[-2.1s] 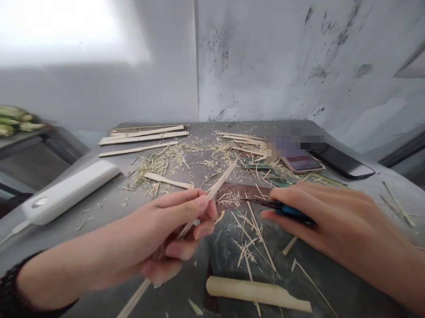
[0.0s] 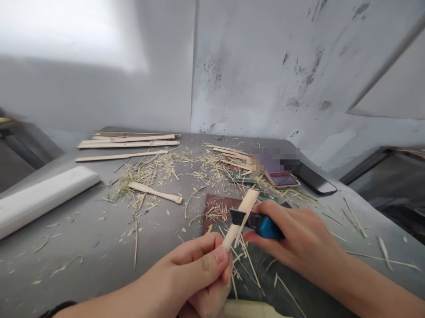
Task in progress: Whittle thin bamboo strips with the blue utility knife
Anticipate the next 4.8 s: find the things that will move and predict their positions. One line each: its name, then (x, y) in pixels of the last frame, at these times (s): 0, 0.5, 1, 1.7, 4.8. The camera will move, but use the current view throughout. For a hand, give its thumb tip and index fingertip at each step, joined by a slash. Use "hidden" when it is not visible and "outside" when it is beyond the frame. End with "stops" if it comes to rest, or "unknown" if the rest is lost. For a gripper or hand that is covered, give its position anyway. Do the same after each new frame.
thin pale bamboo strip: (231, 235) (226, 227) (223, 230) (218, 235) hidden
blue utility knife: (264, 225) (263, 218) (282, 191) (269, 238) (257, 235)
left hand: (237, 246)/(226, 269) (233, 243)/(212, 258) unknown
right hand: (246, 235)/(255, 221) (245, 231)/(255, 218) (268, 190)/(277, 187) (252, 256)/(255, 226) (245, 251)/(258, 232)

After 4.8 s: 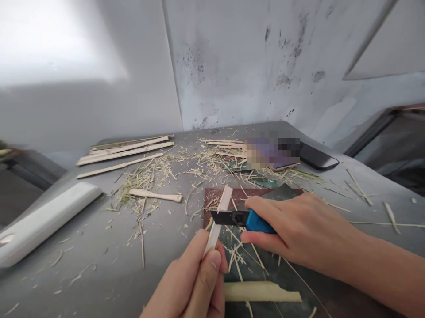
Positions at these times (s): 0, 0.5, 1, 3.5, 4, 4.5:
blue utility knife: (255, 221) (296, 147) (268, 209) (278, 164) (263, 230) (264, 219)
right hand: (244, 239)/(257, 218) (282, 150)/(289, 152) (260, 225)/(253, 198) (273, 168)/(276, 167) (255, 253)/(258, 224) (254, 232)/(270, 216)

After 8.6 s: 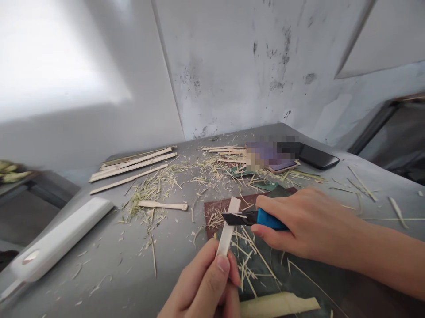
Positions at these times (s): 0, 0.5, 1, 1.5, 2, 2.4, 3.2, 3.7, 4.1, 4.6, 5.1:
thin pale bamboo strip: hidden hidden hidden (199, 225) (201, 214) (204, 208) (208, 208) (212, 213) (212, 213) (215, 219) (211, 219)
blue utility knife: (264, 219) (261, 215) (265, 187) (264, 207) (229, 209) (237, 213) (245, 208) (248, 213) stops
right hand: (253, 229)/(272, 222) (251, 219)/(269, 211) (256, 191)/(256, 180) (256, 212)/(251, 204) (213, 212)/(239, 222) (220, 220)/(246, 225) (230, 209)/(256, 210) (228, 224)/(253, 222) (231, 227)/(257, 224) (234, 212)/(252, 211) (232, 221)/(251, 215)

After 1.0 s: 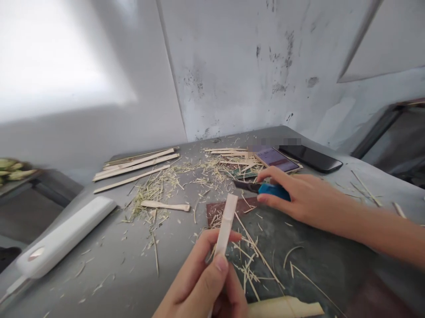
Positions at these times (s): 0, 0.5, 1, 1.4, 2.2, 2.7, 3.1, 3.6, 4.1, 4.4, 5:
thin pale bamboo strip: hidden (201, 226) (203, 215) (206, 209) (211, 209) (214, 214) (214, 215) (217, 221) (214, 221) (211, 215) (213, 221)
blue utility knife: (267, 190) (266, 209) (231, 211) (239, 215) (247, 210) (250, 215) (252, 216) (253, 211) (252, 213) (252, 207) (247, 224)
right hand: (258, 193)/(258, 182) (258, 215)/(253, 206) (216, 214)/(241, 224) (222, 222)/(248, 227) (232, 211)/(258, 212) (231, 225)/(255, 224) (233, 229)/(259, 226) (236, 214)/(254, 213) (234, 223)/(253, 217) (236, 206)/(251, 199) (229, 232)/(246, 223)

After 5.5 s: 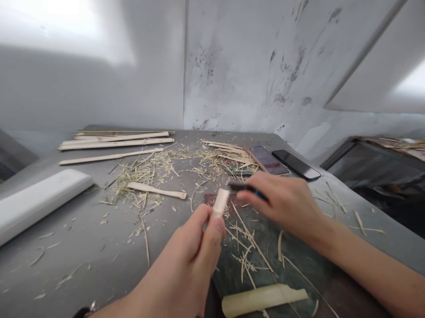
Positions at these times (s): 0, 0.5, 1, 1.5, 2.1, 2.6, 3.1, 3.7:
thin pale bamboo strip: (220, 205) (222, 212) (221, 213) (219, 208) (223, 201) (228, 211) (214, 205) (218, 208)
blue utility knife: (254, 191) (252, 218) (254, 210) (251, 208) (256, 195) (299, 157) (252, 211) (271, 194)
left hand: (238, 224)/(226, 249) (245, 221)/(228, 245) (244, 224)/(232, 238) (230, 215)/(228, 237) (235, 211)/(233, 228) (242, 225)/(234, 254) (221, 214)/(218, 228) (219, 215)/(226, 230)
right hand: (247, 188)/(256, 188) (235, 226)/(245, 219) (236, 222)/(248, 213) (234, 217)/(247, 206) (238, 206)/(251, 195) (293, 152)/(290, 161) (239, 219)/(241, 210) (254, 200)/(253, 191)

